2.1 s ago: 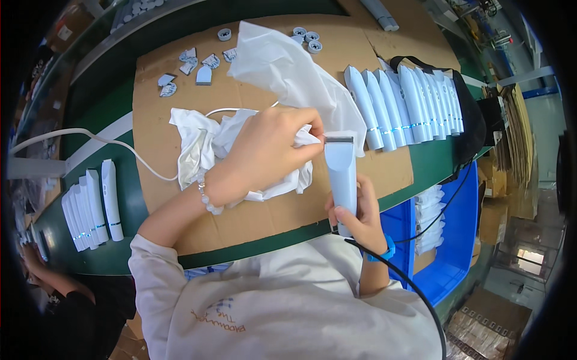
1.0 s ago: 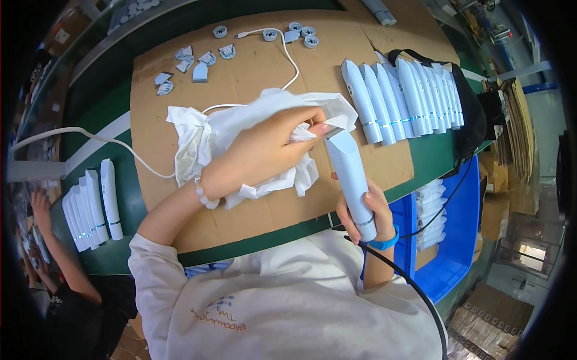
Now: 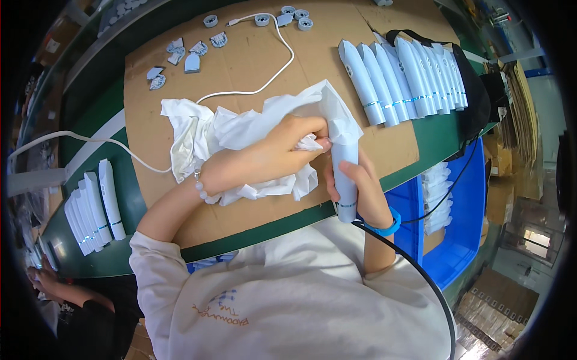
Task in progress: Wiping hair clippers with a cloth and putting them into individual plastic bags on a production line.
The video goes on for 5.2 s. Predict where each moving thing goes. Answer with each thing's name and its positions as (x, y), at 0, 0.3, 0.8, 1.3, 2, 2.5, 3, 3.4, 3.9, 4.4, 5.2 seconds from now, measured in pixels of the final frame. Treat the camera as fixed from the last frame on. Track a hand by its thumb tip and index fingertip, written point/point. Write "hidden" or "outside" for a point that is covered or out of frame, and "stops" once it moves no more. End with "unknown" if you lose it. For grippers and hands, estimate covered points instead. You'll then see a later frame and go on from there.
light blue hair clipper: (345, 171) (343, 168) (338, 171) (350, 183) (342, 176) (324, 170) (331, 153) (412, 208) (446, 228) (435, 246) (431, 239)
translucent white plastic bag: (284, 112) (288, 144) (345, 123) (339, 146) (301, 119) (304, 91) (327, 128) (425, 186) (451, 224) (440, 245) (432, 236)
crumpled bunch of white bags and cloth: (275, 175) (255, 181) (272, 178) (257, 132) (277, 178) (276, 196) (313, 235) (367, 236) (399, 203) (352, 165) (321, 164)
left hand: (322, 148)/(311, 148) (314, 152)/(308, 137) (302, 151)/(304, 138) (302, 176)/(308, 161) (322, 125)/(310, 111) (307, 134)/(310, 140) (346, 189)/(336, 176) (386, 258)/(402, 215) (418, 229)/(415, 220) (356, 218)/(363, 206) (331, 142)/(330, 137)
right hand: (343, 163)/(328, 154) (351, 142)/(328, 151) (353, 147)/(323, 154) (349, 167)/(335, 140) (346, 166)/(335, 137) (362, 152)/(337, 140) (372, 164)/(358, 151) (425, 203)/(392, 194) (450, 225)/(435, 221) (438, 240)/(433, 240) (431, 233)/(440, 228)

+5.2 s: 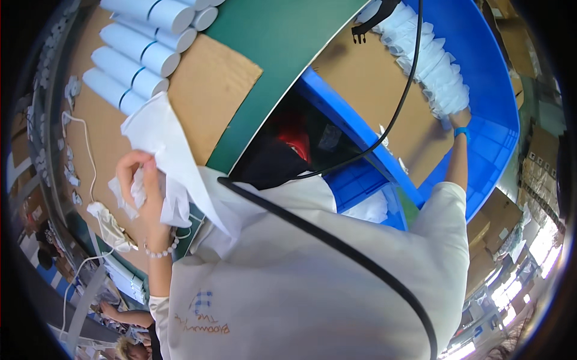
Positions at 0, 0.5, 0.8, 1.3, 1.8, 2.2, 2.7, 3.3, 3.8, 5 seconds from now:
light blue hair clipper: (112, 91) (112, 91) (112, 91) (112, 91) (112, 91) (112, 91) (111, 92) (137, 99) (144, 220) (135, 202)
translucent white plastic bag: (171, 148) (175, 167) (146, 191) (122, 180) (90, 185) (75, 225) (64, 226) (62, 213) (65, 222) (67, 218)
crumpled bunch of white bags and cloth: (153, 193) (155, 199) (131, 210) (119, 210) (102, 209) (93, 264) (90, 265) (92, 262) (92, 254) (100, 251)
left hand: (149, 162)/(146, 157) (145, 167)/(145, 161) (117, 186)/(118, 180) (135, 201)/(105, 185) (107, 201)/(81, 191) (90, 255)/(82, 246) (71, 242)/(67, 241) (69, 241)/(63, 232) (83, 236)/(69, 235) (96, 232)/(69, 228)
right hand: (451, 108)/(459, 97) (362, 162)/(341, 150) (184, 193)/(181, 178) (112, 164)/(105, 142) (71, 172)/(53, 152) (72, 205)/(45, 222) (115, 111)/(98, 83) (140, 128)/(138, 93) (164, 310)/(135, 207) (161, 278)/(138, 204)

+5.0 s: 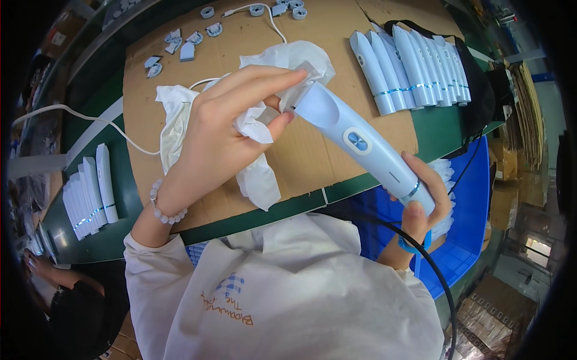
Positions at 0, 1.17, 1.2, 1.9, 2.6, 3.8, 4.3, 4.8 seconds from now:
light blue hair clipper: (363, 147) (336, 170) (335, 170) (331, 176) (331, 192) (348, 168) (328, 151) (473, 210)
translucent white plastic bag: (305, 67) (335, 91) (335, 91) (330, 90) (343, 101) (308, 94) (316, 127) (470, 199)
crumpled bunch of white bags and cloth: (254, 130) (279, 152) (279, 153) (275, 142) (278, 154) (270, 158) (294, 170) (286, 127)
left hand: (282, 115)/(307, 76) (302, 151)/(330, 121) (302, 151)/(329, 120) (294, 137)/(318, 103) (293, 147)/(326, 120) (300, 155)/(333, 137) (325, 207)/(355, 192) (294, 145)/(314, 129)
right hand: (409, 202)/(405, 156) (332, 153)/(325, 136) (332, 153)/(324, 136) (356, 144)/(310, 140) (320, 181)/(334, 128) (377, 182)/(341, 132) (365, 138)/(334, 126) (471, 238)/(471, 207)

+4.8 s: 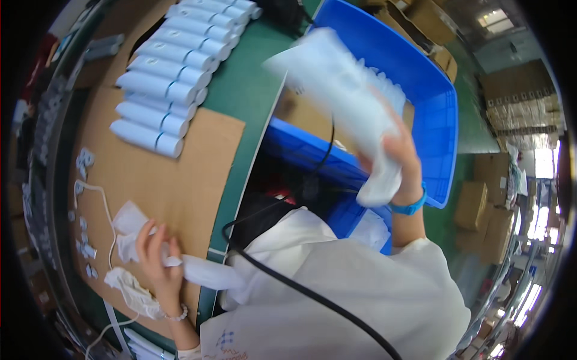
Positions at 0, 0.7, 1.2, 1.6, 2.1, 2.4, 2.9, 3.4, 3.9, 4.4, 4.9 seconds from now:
light blue hair clipper: (356, 108) (411, 122) (401, 117) hidden hidden hidden hidden hidden hidden hidden hidden
translucent white plastic bag: (343, 97) (411, 119) (401, 114) hidden hidden hidden hidden hidden hidden hidden hidden
translucent white plastic bag: (209, 273) (193, 247) (192, 255) (198, 238) (181, 235) (189, 256) (167, 251) (155, 254) (119, 249) (126, 277) (176, 245)
crumpled bunch of white bags and cloth: (149, 247) (141, 213) (139, 218) (140, 209) (120, 239) (127, 255) (127, 273) (126, 279) (122, 286) (113, 296) (136, 266)
left hand: (169, 242)/(160, 227) (153, 195)/(152, 187) (148, 202)/(147, 195) (156, 187)/(154, 180) (115, 220)/(115, 211) (122, 240)/(126, 232) (127, 262)/(124, 250) (127, 266)/(127, 265) (130, 272)/(122, 266) (109, 282)/(96, 282) (154, 262)/(143, 244)
right hand: (389, 142)/(363, 94) (408, 124)/(412, 123) (401, 116)/(406, 103) (402, 83)/(406, 79) (221, 116)/(208, 107) (168, 235)/(152, 227) (152, 217)/(149, 213) (137, 229)/(139, 219) (114, 204)/(112, 194) (160, 162)/(151, 154) (163, 172)/(146, 132)

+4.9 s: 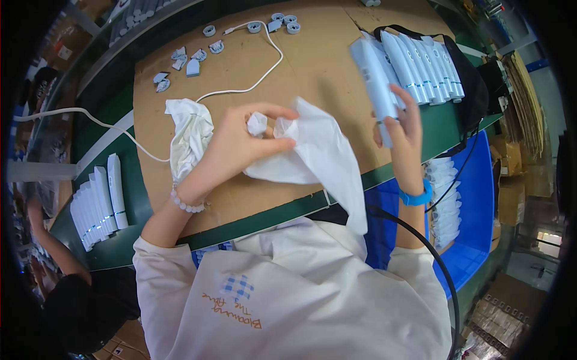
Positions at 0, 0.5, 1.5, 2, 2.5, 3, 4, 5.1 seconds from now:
light blue hair clipper: (376, 88) (367, 99) (389, 141) (403, 154) (389, 151) (384, 148) (352, 165) (438, 245)
translucent white plastic bag: (332, 160) (330, 74) (373, 88) (405, 114) (391, 104) (362, 92) (351, 156) (440, 243)
crumpled bunch of white bags and cloth: (260, 130) (255, 87) (334, 102) (355, 120) (351, 130) (342, 143) (345, 171) (305, 98)
left hand: (289, 148)/(293, 126) (299, 88)/(291, 63) (347, 108)/(346, 82) (362, 126)/(375, 96) (356, 123)/(368, 103) (346, 126)/(368, 111) (362, 211)/(388, 202) (318, 93)/(315, 67)
right hand: (387, 118)/(391, 86) (376, 140)/(379, 99) (413, 184)/(408, 136) (415, 194)/(422, 151) (399, 191)/(409, 146) (405, 154)/(381, 136) (372, 146)/(340, 136) (435, 249)/(441, 249)

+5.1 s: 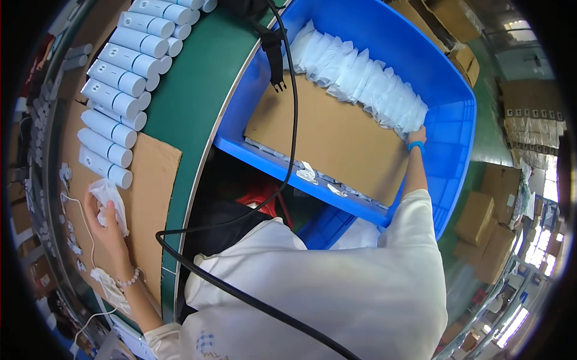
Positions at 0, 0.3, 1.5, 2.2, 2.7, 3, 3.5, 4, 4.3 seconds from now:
light blue hair clipper: (105, 166) (105, 166) (105, 166) (105, 166) (105, 166) (105, 166) (100, 165) (113, 161) (130, 188)
translucent white plastic bag: (112, 200) (117, 206) (99, 212) (83, 209) (67, 246) (79, 235) (77, 231) (73, 228) (76, 219)
crumpled bunch of white bags and cloth: (106, 214) (107, 218) (108, 236) (98, 236) (90, 266) (93, 254) (95, 249) (94, 246) (99, 237)
left hand: (107, 201)/(91, 186) (109, 206)/(95, 193) (112, 226)/(102, 229) (92, 226)/(91, 230) (89, 259)/(70, 250) (91, 250)/(81, 243) (96, 246)/(83, 245) (98, 244)/(86, 242) (104, 238)/(89, 231)
right hand: (414, 131)/(422, 124) (415, 123)/(419, 121) (98, 216)/(91, 204) (57, 168)/(72, 174) (77, 254)/(83, 254) (90, 238)/(95, 241) (113, 201)/(97, 183) (118, 185)/(106, 165) (136, 223)/(128, 191)

